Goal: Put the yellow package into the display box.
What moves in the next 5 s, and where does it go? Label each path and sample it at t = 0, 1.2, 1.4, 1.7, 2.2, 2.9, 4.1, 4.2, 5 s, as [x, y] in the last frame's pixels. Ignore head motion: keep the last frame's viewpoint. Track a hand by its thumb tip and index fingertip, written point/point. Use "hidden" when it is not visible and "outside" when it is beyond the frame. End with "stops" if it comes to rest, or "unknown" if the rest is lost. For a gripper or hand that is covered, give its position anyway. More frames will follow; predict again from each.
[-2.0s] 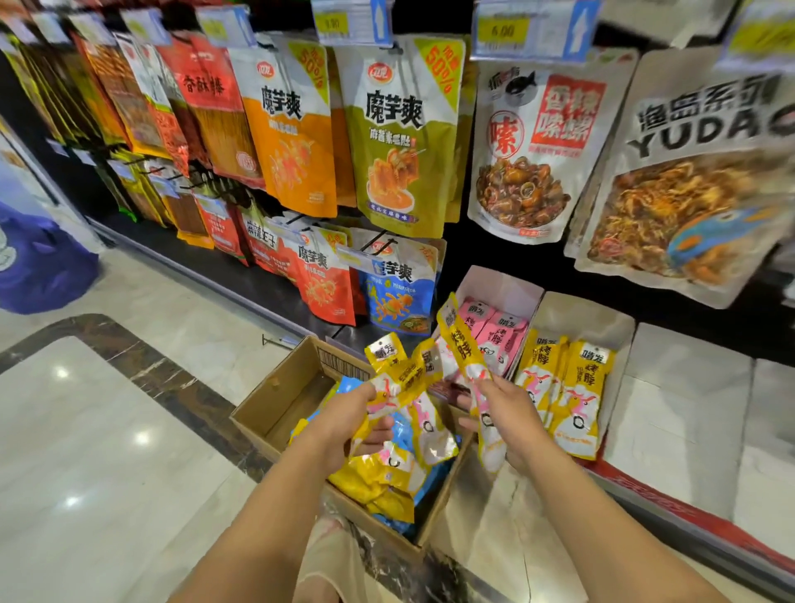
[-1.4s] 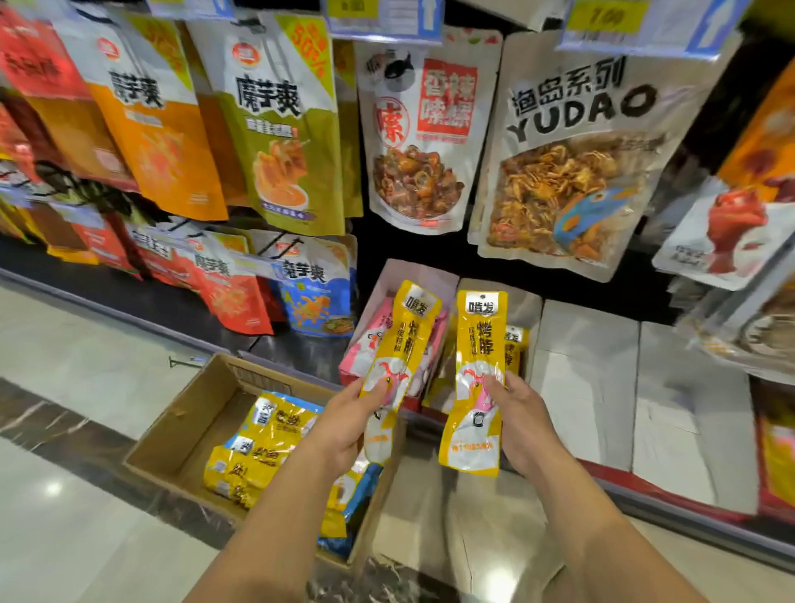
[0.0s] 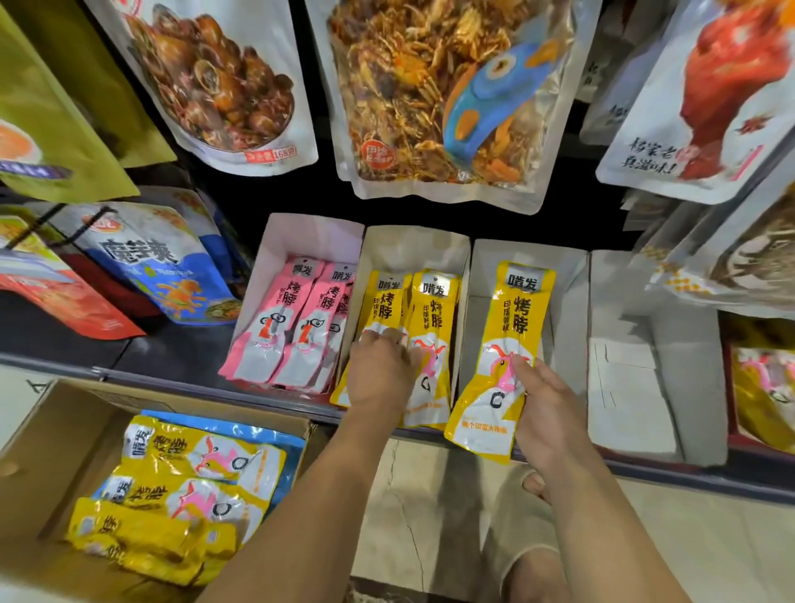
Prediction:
yellow snack package: [503, 361] [372, 345] [374, 334] stops
yellow snack package: [181, 500] [181, 500] [181, 500] [181, 500] [181, 500] [181, 500] [154, 496] [158, 474] [387, 360]
yellow snack package: [205, 454] [205, 454] [205, 454] [205, 454] [205, 454] [205, 454] [215, 438] [231, 439] [513, 386]
left hand: [420, 345]/[399, 340] [338, 339]/[342, 337] [312, 344]/[313, 334] [188, 411]/[178, 400] [65, 538]/[39, 526] [173, 496]/[89, 534] [52, 522]/[51, 510] [52, 503]/[61, 490] [386, 372]/[384, 361]
right hand: [510, 360]/[500, 351] [375, 326]/[389, 332] [370, 326]/[395, 321] [270, 384]/[295, 334] [136, 498]/[160, 436] [176, 479]/[197, 428] [173, 455]/[186, 435] [194, 450]/[195, 437] [501, 367]/[500, 364]

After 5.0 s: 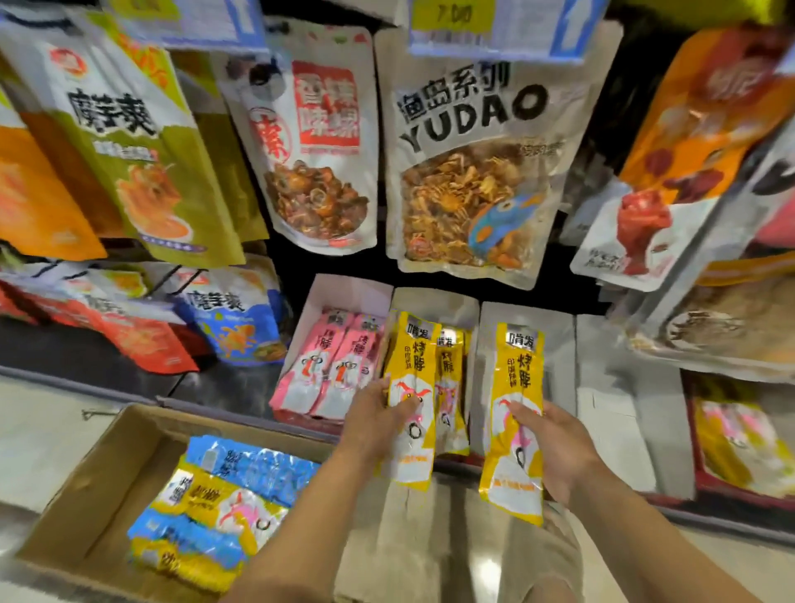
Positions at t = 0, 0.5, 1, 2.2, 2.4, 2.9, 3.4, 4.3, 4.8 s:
yellow snack package: [412, 398] [450, 388] stops
yellow snack package: [515, 420] [529, 396] [501, 396] [399, 385] [399, 374] stops
yellow snack package: [184, 563] [184, 563] [184, 563] [184, 563] [184, 563] [184, 563] [184, 559] [183, 550] [172, 519]
yellow snack package: [226, 506] [226, 506] [226, 506] [226, 506] [226, 506] [226, 506] [226, 506] [232, 507] [262, 464]
left hand: [416, 405]/[414, 396] [459, 385]/[441, 378] [432, 370]/[405, 360] [370, 385]/[373, 381] [368, 393]/[361, 385] [253, 496]/[233, 483] [211, 524]/[174, 528] [206, 540]/[171, 547] [163, 495]/[174, 474]
right hand: [506, 403]/[505, 402] [527, 380]/[517, 384] [497, 382]/[495, 381] [400, 365]/[420, 355] [388, 373]/[403, 357] [296, 473]/[307, 426] [227, 515]/[239, 467] [226, 515]/[245, 495] [252, 473]/[255, 461]

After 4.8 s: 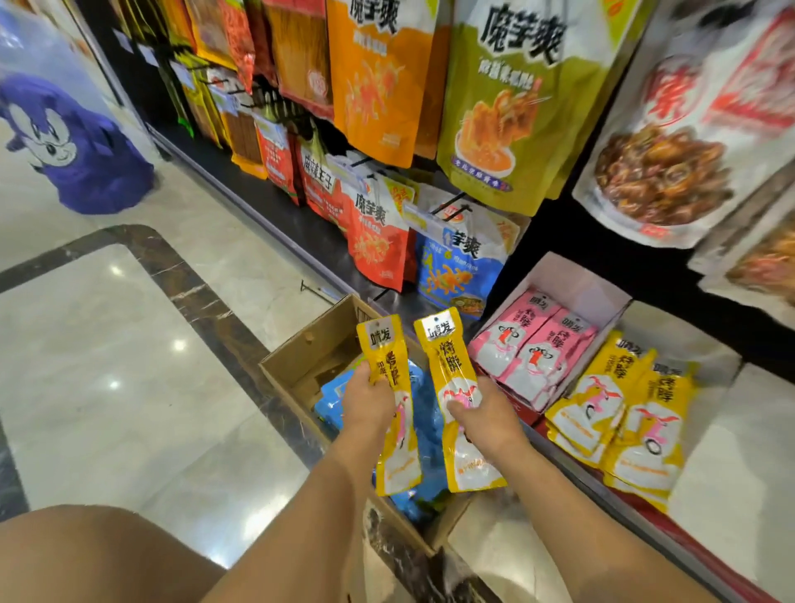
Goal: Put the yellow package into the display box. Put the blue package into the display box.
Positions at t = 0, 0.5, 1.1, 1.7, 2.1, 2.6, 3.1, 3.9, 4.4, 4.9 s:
yellow snack package: [393, 404] [483, 432] [618, 427] [675, 429] [671, 429] [666, 424] stops
yellow snack package: [457, 400] [603, 450] [772, 520] outside outside [694, 427] [602, 395] [612, 390] stops
left hand: [381, 381]/[392, 369] [481, 384]/[498, 375] [624, 413]/[628, 402] [705, 415]/[667, 389] [688, 412]/[659, 375] [584, 361]/[569, 375] [574, 360]/[565, 379] [526, 382]/[501, 365] [404, 414]/[374, 397] [403, 422]/[361, 411]
right hand: [450, 403]/[456, 395] [600, 430]/[604, 423] [777, 501]/[767, 499] outside outside [714, 409]/[707, 415] [621, 366]/[643, 376] [573, 383]/[592, 358] [446, 426]/[462, 383] [418, 422]/[434, 383]

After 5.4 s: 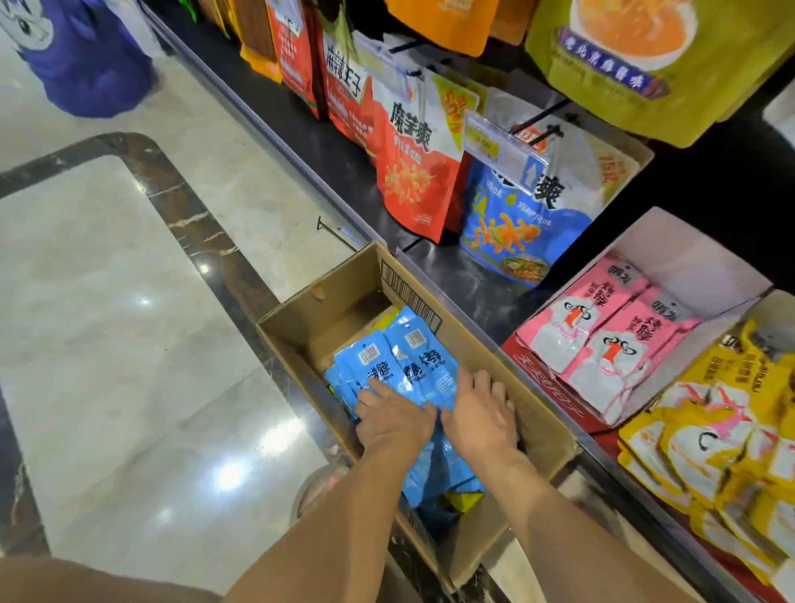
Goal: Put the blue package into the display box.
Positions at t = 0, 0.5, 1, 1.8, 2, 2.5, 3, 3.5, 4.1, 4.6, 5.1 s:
blue snack package: [379, 398] [380, 409] [516, 401] outside outside outside outside outside stops
blue snack package: [437, 379] [471, 384] [675, 469] outside outside outside outside outside outside outside outside
left hand: [430, 399]/[367, 378] [397, 407]/[376, 392] [548, 391]/[539, 378] outside outside outside outside outside outside outside outside
right hand: [444, 403]/[462, 373] [478, 393]/[473, 381] [683, 477]/[675, 447] outside outside outside outside outside outside outside outside

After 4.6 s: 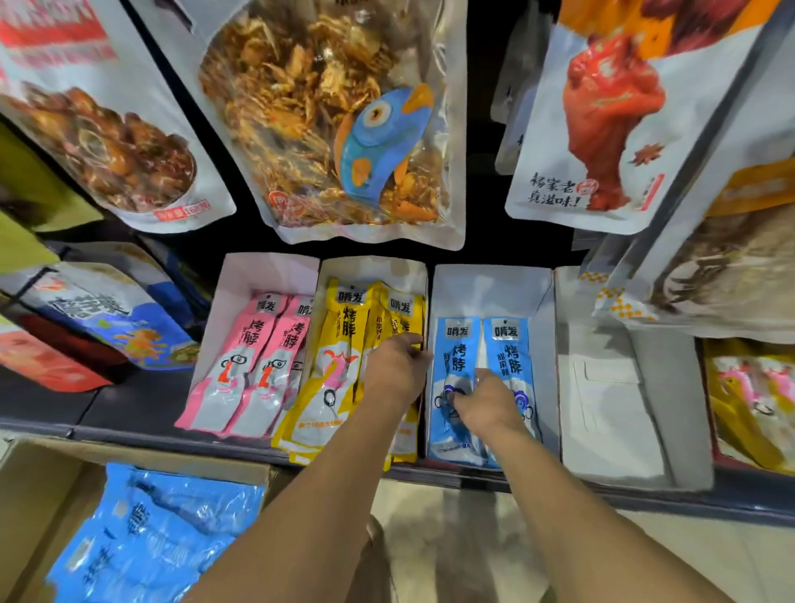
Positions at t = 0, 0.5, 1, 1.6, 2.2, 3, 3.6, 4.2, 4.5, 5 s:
blue snack package: hidden hidden hidden [148, 541] [148, 541] [133, 549] [126, 526] [5, 588] outside [522, 563]
left hand: [426, 349]/[419, 337] [310, 369]/[297, 321] outside [81, 574]/[54, 571] [148, 546]/[73, 567] [110, 588]/[69, 588] outside outside unknown
right hand: [456, 393]/[473, 376] [380, 388]/[412, 348] [58, 460]/[102, 380] [117, 552]/[142, 495] [146, 557]/[163, 503] [68, 559]/[138, 479] [95, 511]/[86, 516] outside/[1, 480] outside/[172, 522] [494, 532]/[474, 494]

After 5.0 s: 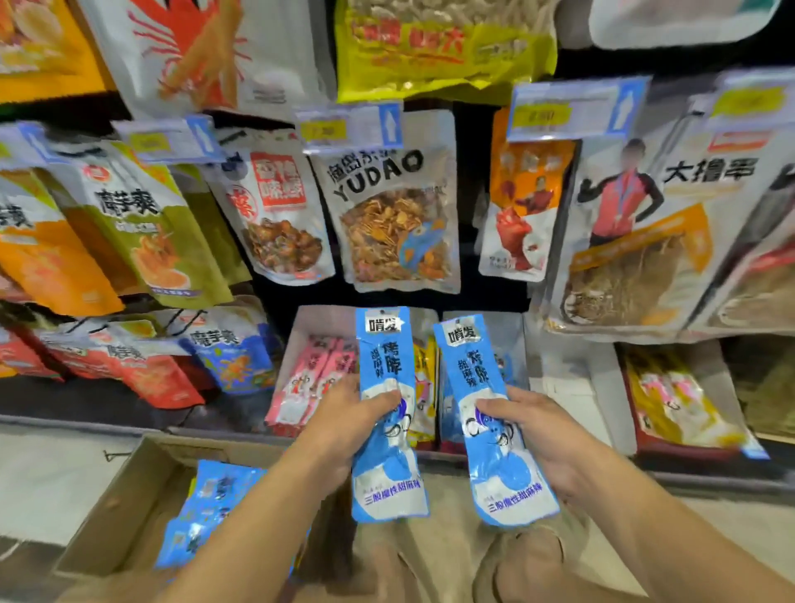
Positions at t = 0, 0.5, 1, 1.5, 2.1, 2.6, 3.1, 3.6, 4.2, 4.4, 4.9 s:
blue snack package: [386, 413] [465, 392] [499, 398] [500, 391] [500, 391] [500, 391] [500, 391] [500, 391] [500, 391] hidden hidden
blue snack package: [489, 420] [547, 414] [565, 408] [537, 406] [466, 395] [460, 395] [463, 411] [463, 411] [463, 411] [463, 411] hidden
left hand: [400, 397]/[402, 389] [473, 389]/[467, 382] [505, 393]/[482, 385] [474, 358]/[464, 346] [441, 360]/[433, 350] [444, 368]/[436, 356] [386, 374]/[365, 351] [213, 412]/[190, 383] [199, 486]/[172, 483] [215, 501]/[187, 504] [239, 513]/[180, 539]
right hand: [476, 408]/[468, 399] [536, 401]/[532, 401] [556, 392]/[551, 392] [536, 392]/[529, 392] [465, 385]/[478, 385] [461, 383]/[478, 378] [412, 377]/[429, 351] [263, 396]/[281, 363] [228, 473]/[248, 449] [237, 485]/[252, 457] [252, 514]/[254, 472]

